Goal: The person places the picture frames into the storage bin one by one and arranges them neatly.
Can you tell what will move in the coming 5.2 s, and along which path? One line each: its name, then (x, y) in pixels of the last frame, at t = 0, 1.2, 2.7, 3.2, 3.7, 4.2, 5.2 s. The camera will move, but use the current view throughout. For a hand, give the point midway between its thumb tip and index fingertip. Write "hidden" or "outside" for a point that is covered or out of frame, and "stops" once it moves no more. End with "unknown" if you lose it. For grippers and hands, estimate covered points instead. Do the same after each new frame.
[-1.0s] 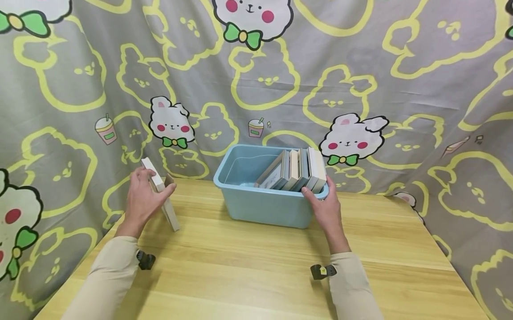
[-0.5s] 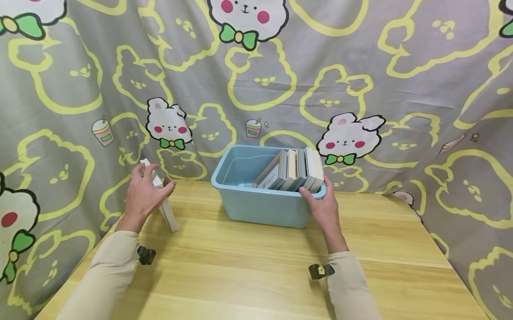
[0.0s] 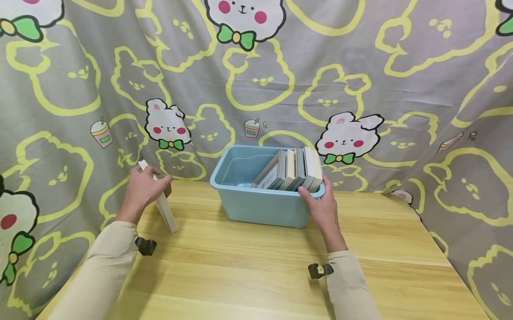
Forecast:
white picture frame with brown backing: (159, 197) (156, 200) (162, 189) (165, 177) (168, 171) (177, 158) (202, 135)
left hand: (162, 177) (151, 173) (171, 162) (173, 150) (176, 144) (185, 131) (209, 102)

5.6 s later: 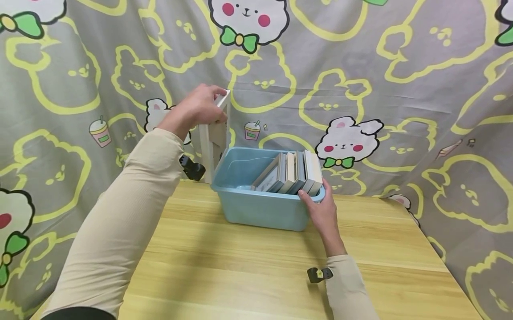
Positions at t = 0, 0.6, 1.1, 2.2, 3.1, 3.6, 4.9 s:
white picture frame with brown backing: (215, 136) (226, 136) (235, 141) (246, 154) (251, 160) (254, 167) (270, 175)
left hand: (222, 104) (232, 102) (243, 109) (254, 128) (256, 137) (261, 144) (274, 161)

